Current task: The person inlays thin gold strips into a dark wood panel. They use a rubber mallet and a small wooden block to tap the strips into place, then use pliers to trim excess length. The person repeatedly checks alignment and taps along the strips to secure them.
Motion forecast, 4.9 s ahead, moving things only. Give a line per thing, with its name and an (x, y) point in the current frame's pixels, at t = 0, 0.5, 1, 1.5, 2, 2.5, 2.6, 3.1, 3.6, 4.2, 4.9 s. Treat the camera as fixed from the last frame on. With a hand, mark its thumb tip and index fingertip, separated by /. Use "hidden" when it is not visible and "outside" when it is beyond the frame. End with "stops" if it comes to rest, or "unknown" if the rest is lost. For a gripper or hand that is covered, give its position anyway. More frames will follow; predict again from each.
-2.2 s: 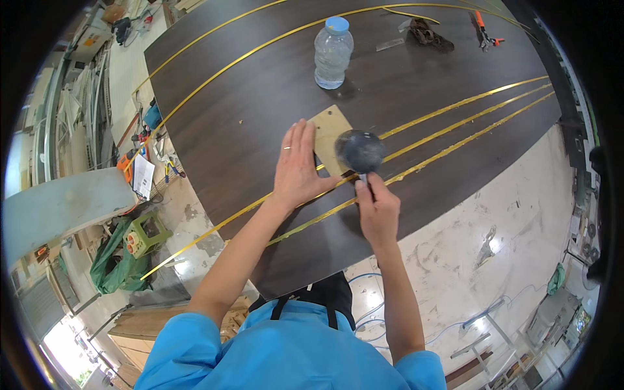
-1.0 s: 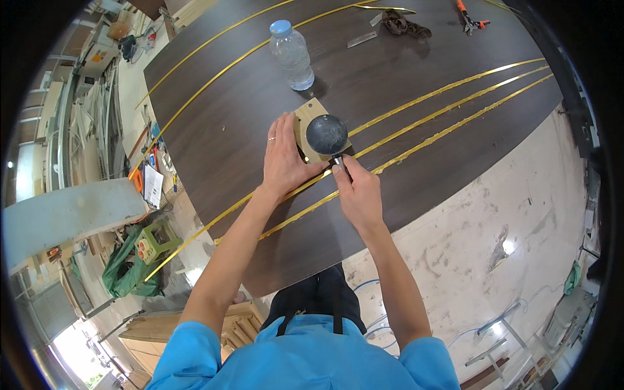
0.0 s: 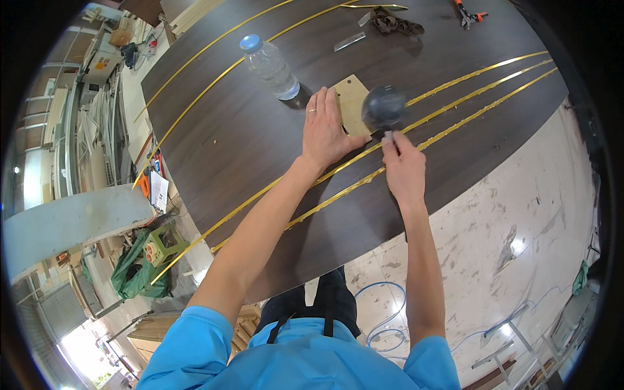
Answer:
black rubber mallet: (384, 112) (323, 148) (270, 183) (235, 203) (217, 219) (202, 233) (196, 239) (190, 242) (192, 258) (279, 274) (320, 238)
small wooden block: (352, 105) (295, 146) (256, 167) (236, 173) (217, 190) (201, 206) (199, 209) (191, 215) (178, 235) (168, 213) (222, 147)
left hand: (365, 137)/(332, 88) (307, 176)/(274, 131) (277, 197)/(244, 153) (255, 214)/(223, 174) (239, 225)/(207, 188) (225, 239)/(193, 203) (223, 242)/(192, 208) (216, 245)/(186, 213) (195, 251)/(167, 225) (191, 227)/(162, 200) (240, 165)/(211, 134)
right hand: (384, 137)/(386, 135) (329, 176)/(332, 167) (284, 207)/(289, 199) (255, 222)/(258, 211) (239, 235)/(244, 224) (223, 248)/(227, 238) (217, 253)/(220, 242) (211, 258)/(215, 248) (212, 276)/(215, 269) (291, 290)/(296, 280) (325, 256)/(336, 244)

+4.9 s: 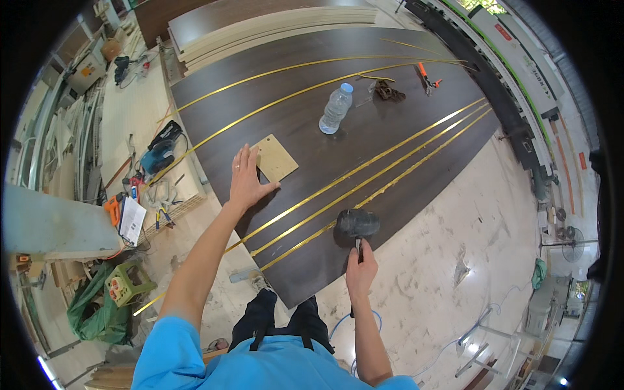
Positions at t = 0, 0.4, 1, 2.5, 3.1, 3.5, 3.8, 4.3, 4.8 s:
black rubber mallet: (358, 229) (284, 136) (281, 127) stops
orange-handled cutting pliers: (427, 81) (427, 81) (427, 81) (356, 225) (332, 254) (317, 278) (312, 281) (304, 283) (303, 282)
thin gold strip end piece: (181, 282) (181, 282) (181, 282) (181, 282) (181, 282) (192, 280) stops
left hand: (274, 181)/(256, 149) (267, 225)/(259, 208) (208, 388)/outside (335, 223)/(338, 227) (285, 259)/(288, 255) (242, 247)/(242, 246) (250, 243)/(251, 245) stops
right hand: (355, 250)/(360, 240) (293, 155)/(293, 145) (420, 90)/(422, 91) (354, 257)/(349, 229) (296, 292)/(292, 268) (287, 301)/(287, 290) (284, 303)/(287, 295) (282, 301)/(282, 294) (280, 301)/(283, 293)

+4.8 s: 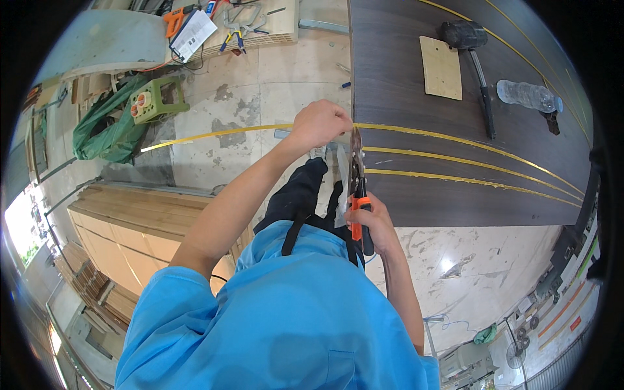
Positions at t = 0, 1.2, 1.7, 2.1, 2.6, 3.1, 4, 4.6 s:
orange-handled cutting pliers: (359, 191) (358, 188) (358, 186) (357, 186) (357, 186) (356, 183) (397, 184) (326, 81)
thin gold strip end piece: (244, 129) (240, 131) (240, 132) (240, 132) (244, 130) (239, 130) (190, 165) (216, 135)
left hand: (348, 127)/(344, 128) (350, 127)/(344, 127) (350, 127)/(344, 127) (350, 127)/(344, 126) (350, 127)/(347, 125) (349, 128)/(347, 126) (263, 119)/(258, 108) (346, 94)/(357, 92)
right hand: (346, 215)/(350, 205) (344, 210)/(351, 197) (343, 207)/(352, 196) (339, 206)/(350, 201) (346, 206)/(353, 199) (343, 203)/(348, 196) (372, 210)/(379, 189) (323, 123)/(356, 80)

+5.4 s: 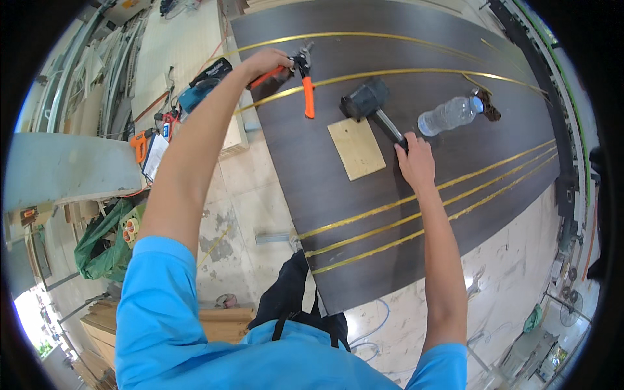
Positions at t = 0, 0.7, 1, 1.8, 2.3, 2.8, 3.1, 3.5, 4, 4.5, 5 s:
black rubber mallet: (371, 107) (422, 207) (420, 228) (366, 248) (343, 254) (329, 246) (331, 245) (334, 250) (325, 246) (346, 273) (343, 277)
small wooden block: (356, 148) (360, 150) (330, 180) (321, 204) (323, 207) (323, 207) (323, 207) (323, 208) (320, 207) (326, 209) (329, 198)
left hand: (290, 65)/(287, 68) (334, 141)/(370, 125) (312, 199)/(313, 156) (294, 195)/(334, 177) (302, 191)/(343, 185) (302, 195)/(342, 187) (302, 195)/(341, 187) (301, 194)/(341, 187) (299, 195)/(339, 189) (304, 196)/(343, 183) (308, 191)/(345, 174)
right hand: (398, 145)/(407, 138) (416, 243)/(413, 241) (411, 255)/(407, 257) (355, 276)/(354, 270) (317, 279)/(325, 276) (307, 271)/(318, 268) (306, 271)/(317, 268) (306, 272)/(315, 270) (302, 271)/(312, 268) (320, 282)/(324, 278) (316, 285)/(329, 278)

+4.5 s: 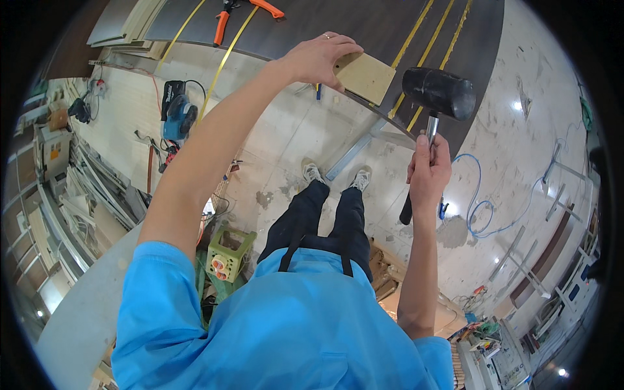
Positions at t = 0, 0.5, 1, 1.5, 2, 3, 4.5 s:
black rubber mallet: (436, 102) (435, 106) (428, 93) (408, 85) (403, 94) (393, 89) (387, 99)
left hand: (338, 86)/(358, 51) (337, 80)/(354, 42) (345, 86)/(366, 52) (344, 85)/(368, 54) (338, 89)/(368, 59) (336, 94)/(363, 63) (337, 101)/(363, 64)
right hand: (419, 139)/(418, 136) (418, 144)/(422, 132) (412, 136)/(421, 126) (405, 127)/(412, 117) (399, 134)/(407, 119) (397, 134)/(405, 118) (382, 138)/(396, 120)

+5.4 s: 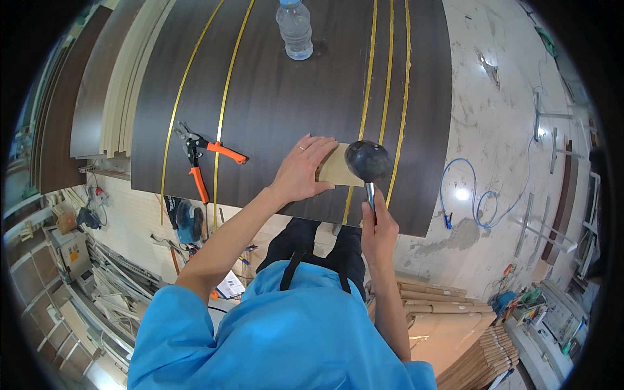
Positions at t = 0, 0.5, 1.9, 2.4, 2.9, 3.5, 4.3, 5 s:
black rubber mallet: (368, 166) (378, 137) (412, 188) (419, 206) (413, 202) (382, 214) (358, 222) (370, 186)
small wooden block: (337, 165) (347, 137) (311, 133) (317, 160) (321, 143) (332, 193) (328, 201) (332, 179)
left hand: (330, 186)/(336, 143) (337, 159)/(341, 116) (283, 134)/(320, 128) (290, 162)/(332, 152) (330, 173)/(309, 126) (314, 215)/(328, 174) (312, 218)/(325, 182) (316, 199)/(327, 161)
right hand: (365, 207)/(375, 190) (379, 175)/(387, 160) (394, 224)/(401, 206) (400, 234)/(405, 221) (392, 235)/(400, 220) (372, 250)/(383, 233) (358, 256)/(367, 239) (366, 226)/(375, 208)

